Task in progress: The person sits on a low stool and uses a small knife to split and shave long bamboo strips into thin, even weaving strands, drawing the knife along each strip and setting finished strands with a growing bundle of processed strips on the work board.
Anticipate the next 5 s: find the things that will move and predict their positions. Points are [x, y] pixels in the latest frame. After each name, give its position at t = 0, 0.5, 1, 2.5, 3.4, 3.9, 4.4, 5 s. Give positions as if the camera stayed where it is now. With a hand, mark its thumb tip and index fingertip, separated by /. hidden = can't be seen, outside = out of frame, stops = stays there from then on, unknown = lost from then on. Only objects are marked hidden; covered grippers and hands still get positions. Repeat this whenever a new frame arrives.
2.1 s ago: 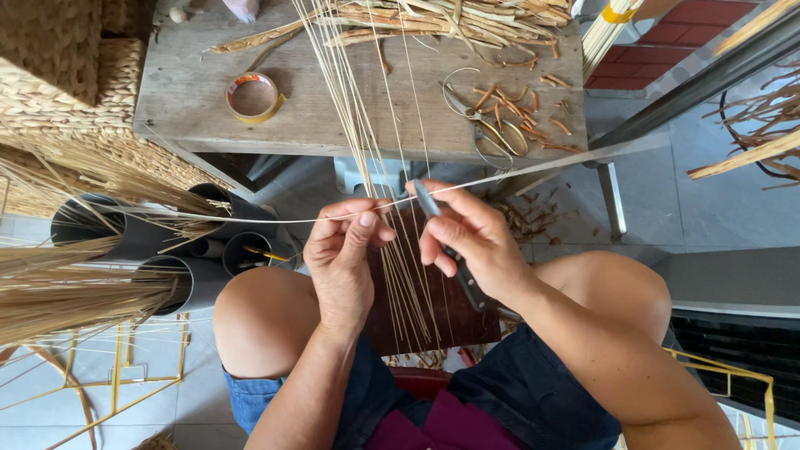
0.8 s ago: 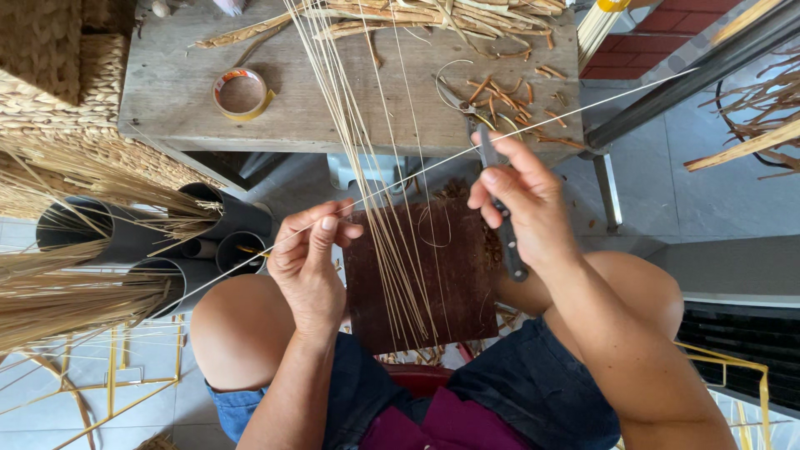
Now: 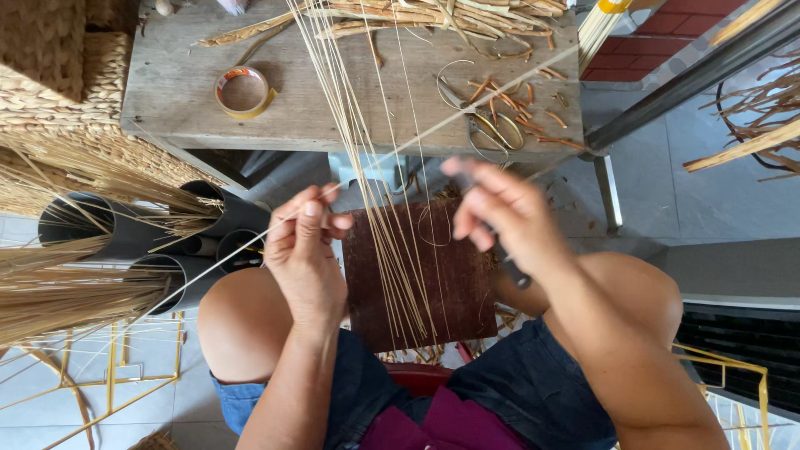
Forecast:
small black-handled knife: [494, 231] [431, 250] [427, 257] [576, 192] [537, 127] [535, 116] [515, 105] [515, 105]
long thin bamboo strip: [344, 185] [377, 209] [359, 199] [338, 209] [376, 171] [399, 161] [424, 178] [436, 181]
left hand: [310, 207]/[312, 195] [371, 219]/[374, 205] [352, 213]/[354, 200] [362, 211]/[367, 205] [367, 199]/[378, 187] [405, 193]/[408, 181] [440, 208]/[445, 200] [382, 198]/[369, 183]
right hand: [480, 191]/[460, 165] [412, 219]/[395, 188] [411, 237]/[389, 200] [578, 151]/[570, 123] [516, 95]/[500, 78] [511, 68]/[509, 40] [439, 114]/[428, 126] [426, 131]/[431, 138]

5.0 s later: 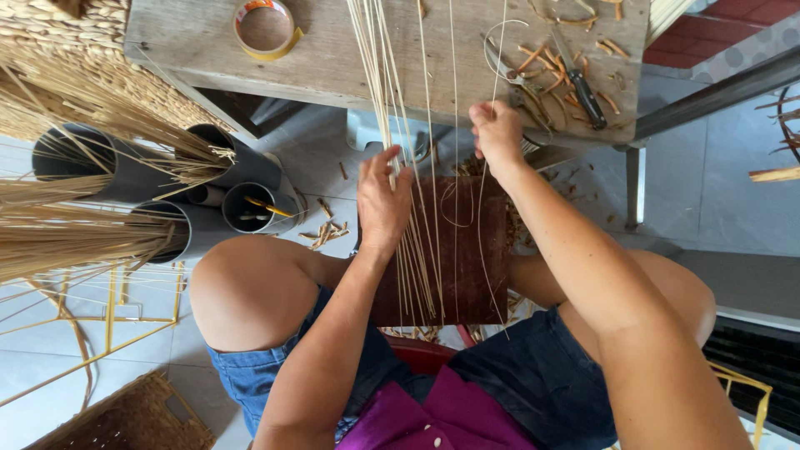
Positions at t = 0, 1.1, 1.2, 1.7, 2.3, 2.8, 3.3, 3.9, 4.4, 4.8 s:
long thin bamboo strip: [485, 162] [474, 160] [475, 163] [523, 150] [523, 184] [463, 157] stops
bundle of thin bamboo strands: [392, 144] [412, 165] [408, 168] [381, 167] [391, 179] [395, 178] [394, 184] [385, 181] [389, 181] [382, 182]
long thin bamboo strip: [456, 156] [476, 150] [477, 153] [525, 135] [522, 173] [465, 155] stops
left hand: [408, 169]/[396, 150] [441, 176]/[443, 172] [430, 170]/[433, 167] [394, 156]/[408, 152] [401, 163]/[418, 161] [420, 175]/[429, 174] [414, 179]/[424, 174] [401, 176]/[414, 177] [409, 175]/[419, 173] [395, 174]/[403, 170]
right hand: [466, 99]/[469, 107] [469, 103]/[460, 104] [473, 100]/[461, 104] [548, 52]/[531, 50] [533, 68]/[514, 69] [476, 102]/[472, 103] [454, 132]/[439, 137] [408, 162]/[404, 168] [417, 144]/[409, 149] [433, 135]/[427, 145]

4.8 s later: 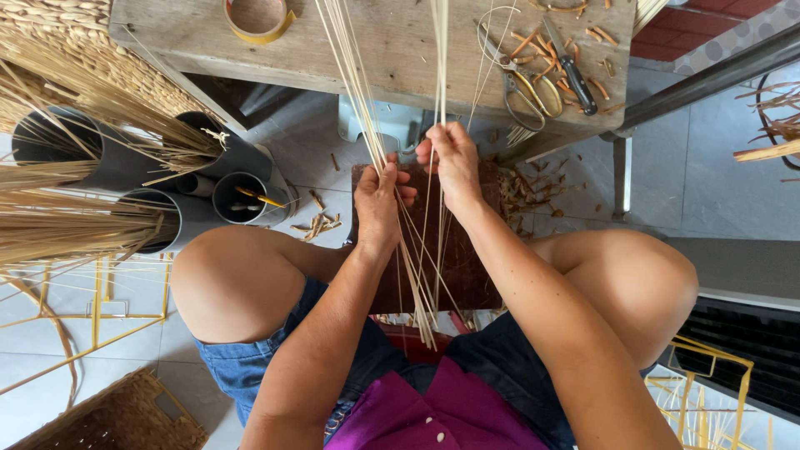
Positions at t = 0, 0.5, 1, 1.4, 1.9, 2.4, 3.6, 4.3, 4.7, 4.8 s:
bundle of thin bamboo strands: [380, 162] [397, 160] [401, 161] [406, 161] [403, 158] [403, 157] [420, 158] [429, 151] [433, 152] [437, 152]
left hand: [391, 159]/[399, 155] [411, 163]/[411, 155] [414, 164]/[419, 161] [416, 166]/[423, 161] [411, 163]/[421, 160] [411, 163]/[420, 161] [420, 165]/[425, 158] [404, 161]/[409, 152] [414, 164]/[418, 158] [415, 165]/[419, 159]
right hand: [429, 119]/[422, 130] [420, 125]/[418, 129] [420, 127]/[418, 130] [422, 126]/[418, 129] [423, 125]/[420, 128] [422, 126]/[419, 129] [420, 120]/[413, 122] [452, 100]/[439, 115] [432, 116]/[425, 126] [427, 120]/[424, 128]

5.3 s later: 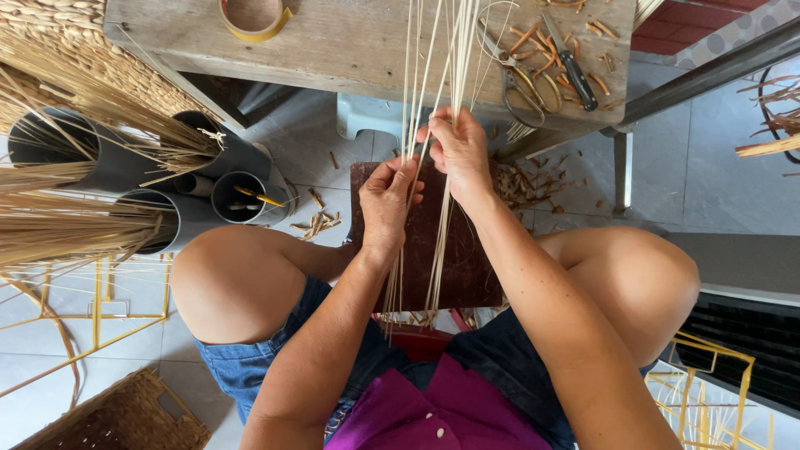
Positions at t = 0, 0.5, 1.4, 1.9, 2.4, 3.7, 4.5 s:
bundle of thin bamboo strands: [446, 144] [449, 145] [450, 141] [440, 141] [448, 136] [375, 76] [283, 48]
left hand: [411, 160]/[416, 158] [413, 161]/[419, 157] [412, 161]/[419, 158] [421, 165]/[429, 159] [449, 180]/[451, 165] [407, 93]/[424, 71] [353, 50]/[379, 57]
right hand: [432, 114]/[432, 114] [428, 113]/[428, 116] [432, 109]/[430, 111] [425, 114]/[412, 120] [449, 97]/[429, 110] [438, 169]/[432, 162] [422, 115]/[422, 110]

